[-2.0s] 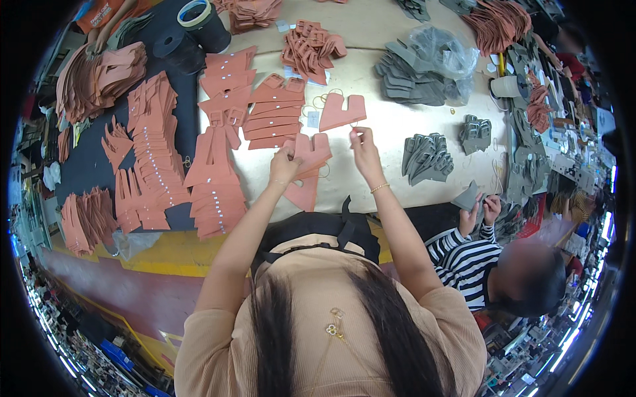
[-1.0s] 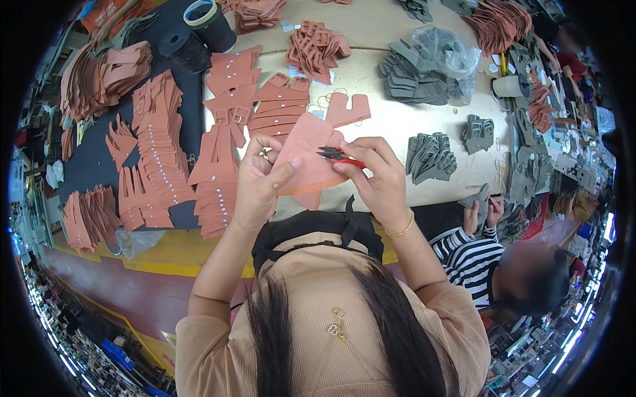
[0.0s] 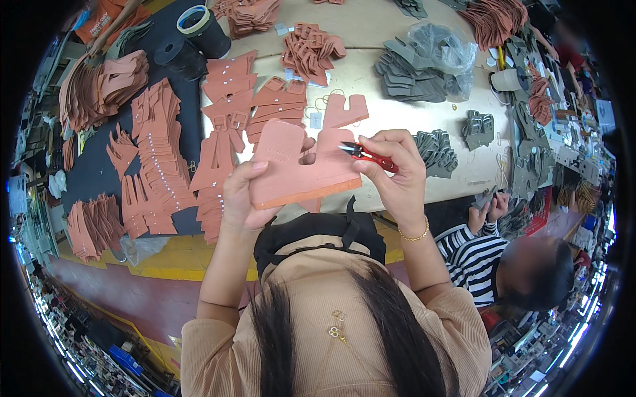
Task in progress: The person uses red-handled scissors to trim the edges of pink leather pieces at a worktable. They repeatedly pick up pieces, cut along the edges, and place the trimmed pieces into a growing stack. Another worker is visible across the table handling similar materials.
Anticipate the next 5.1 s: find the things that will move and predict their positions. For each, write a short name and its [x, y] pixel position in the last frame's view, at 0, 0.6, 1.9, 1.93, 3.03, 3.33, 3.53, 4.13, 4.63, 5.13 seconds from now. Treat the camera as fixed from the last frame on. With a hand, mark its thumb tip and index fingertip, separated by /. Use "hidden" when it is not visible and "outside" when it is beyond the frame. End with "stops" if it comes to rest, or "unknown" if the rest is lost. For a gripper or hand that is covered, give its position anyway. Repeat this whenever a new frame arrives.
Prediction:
red-handled thread snips: [368, 155] [356, 176] [351, 141] [353, 137] [345, 151] [353, 151] [355, 147] [345, 160] [344, 161] [351, 161]
pink notched leather piece: [303, 174] [291, 194] [322, 149] [323, 150] [336, 112] stops
pink notched leather piece: [312, 205] [312, 205] [312, 205] [312, 205] [311, 162] [311, 169] [301, 166] [296, 180] [297, 183] [298, 187]
left hand: [263, 163]/[293, 132] [244, 186]/[284, 139] [302, 149]/[303, 147] [301, 149]/[302, 147] [304, 162]/[300, 155] [305, 160]/[309, 152] [284, 164]/[291, 140] [276, 181]/[288, 146] [276, 186]/[283, 149] [275, 186]/[288, 154]
right hand: [355, 165]/[361, 140] [345, 193]/[348, 157] [343, 134]/[342, 142] [341, 135]/[341, 142] [340, 156]/[343, 149] [346, 155]/[350, 143] [347, 155]/[349, 137] [343, 176]/[341, 143] [342, 173]/[342, 144] [351, 177]/[345, 140]

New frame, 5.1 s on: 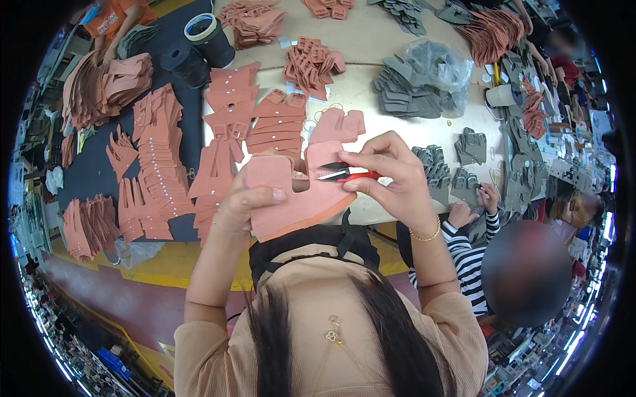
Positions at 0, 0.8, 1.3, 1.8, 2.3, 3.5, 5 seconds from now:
red-handled thread snips: [350, 174] [352, 175] [332, 169] [322, 173] [329, 170] [326, 166] [366, 192]
pink notched leather piece: [299, 197] [296, 196] [303, 182] [307, 186] [312, 183] [322, 126] [322, 126]
pink notched leather piece: hidden hidden hidden hidden hidden [298, 175] [302, 200]
left hand: [277, 195]/[289, 165] [276, 190]/[289, 162] [297, 185]/[300, 158] [304, 194]/[306, 173] [309, 192]/[306, 181] [291, 177]/[286, 174] [251, 199]/[284, 149]
right hand: [349, 189]/[344, 154] [355, 184]/[346, 160] [333, 186]/[328, 149] [331, 189]/[323, 154] [333, 181]/[329, 152] [324, 171]/[326, 157] [356, 208]/[363, 174]

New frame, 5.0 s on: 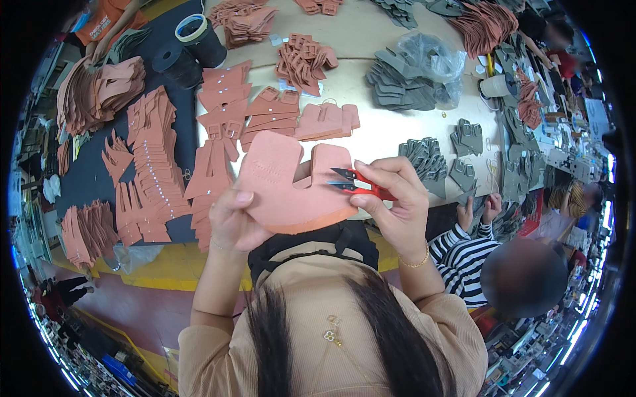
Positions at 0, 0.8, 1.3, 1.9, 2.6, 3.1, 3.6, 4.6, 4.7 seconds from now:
red-handled thread snips: [362, 185] [358, 186] [376, 165] [369, 150] [324, 161] [323, 171] [343, 163] [327, 171] [332, 171]
pink notched leather piece: [296, 194] [300, 200] [299, 195] [355, 161] [332, 113] stops
pink notched leather piece: hidden hidden hidden [301, 197] [296, 177] [308, 180] [306, 179] [303, 181] [297, 178]
left hand: [245, 196]/[277, 144] [252, 215]/[278, 149] [251, 204]/[275, 142] [296, 206]/[279, 189] [285, 179]/[278, 148] [296, 188]/[293, 167] [290, 185]/[289, 164] [284, 186]/[282, 168] [280, 181]/[281, 162]
right hand: [352, 201]/[358, 166] [353, 203]/[356, 166] [354, 179]/[357, 157] [364, 151]/[372, 153] [320, 172]/[323, 152] [324, 182]/[324, 158] [334, 177]/[337, 153] [329, 183]/[330, 161] [330, 181]/[334, 157]

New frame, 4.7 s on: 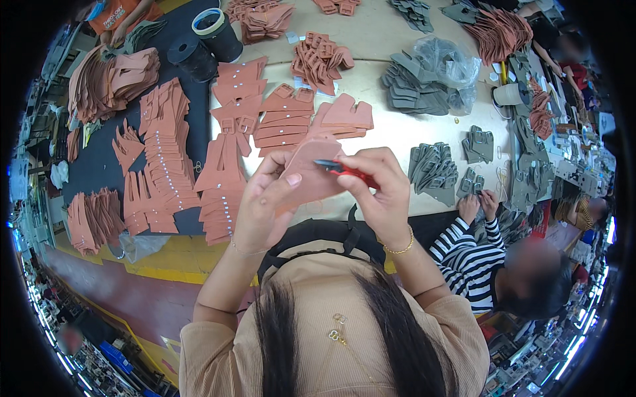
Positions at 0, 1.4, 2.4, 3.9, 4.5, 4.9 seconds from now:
red-handled thread snips: [346, 171] [355, 181] [356, 180] [382, 113] [369, 108] [369, 108]
pink notched leather piece: [311, 176] [304, 201] [307, 197] [339, 112] hidden hidden
stack of pink leather pieces: [342, 118] [342, 118] [342, 118] [342, 114] [340, 155] [339, 162]
left hand: [294, 177]/[296, 159] [239, 208]/[261, 191] [244, 201]/[264, 193] [349, 130]/[351, 102] [332, 156]/[338, 152] [315, 179]/[313, 178]
right hand: [344, 180]/[349, 157] [352, 193]/[352, 167] [354, 190]/[353, 165] [373, 113]/[367, 112] [372, 132]/[376, 130] [363, 174]/[368, 168]

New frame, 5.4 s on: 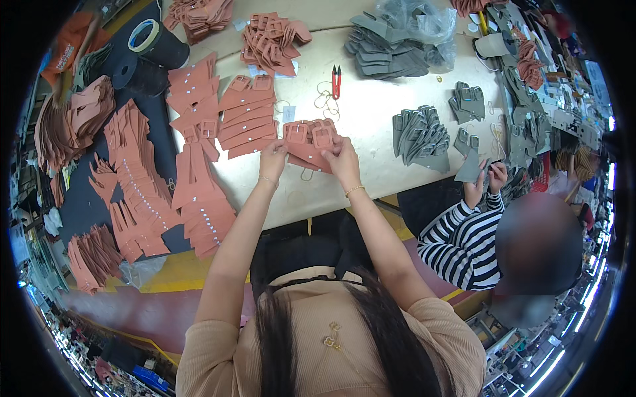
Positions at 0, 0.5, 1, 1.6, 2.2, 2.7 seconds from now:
stack of pink leather pieces: [311, 145] [313, 146] [313, 140] [319, 144] [312, 131] [316, 119]
left hand: [284, 146]/[284, 141] [291, 151]/[289, 151] [292, 136]/[288, 143] [309, 146]/[305, 147] [294, 133]/[284, 131] [302, 117]/[293, 111]
right hand: [325, 150]/[336, 143] [334, 147]/[340, 144] [327, 134]/[335, 129] [344, 147]/[350, 143] [325, 126]/[336, 119] [329, 111]/[338, 105]

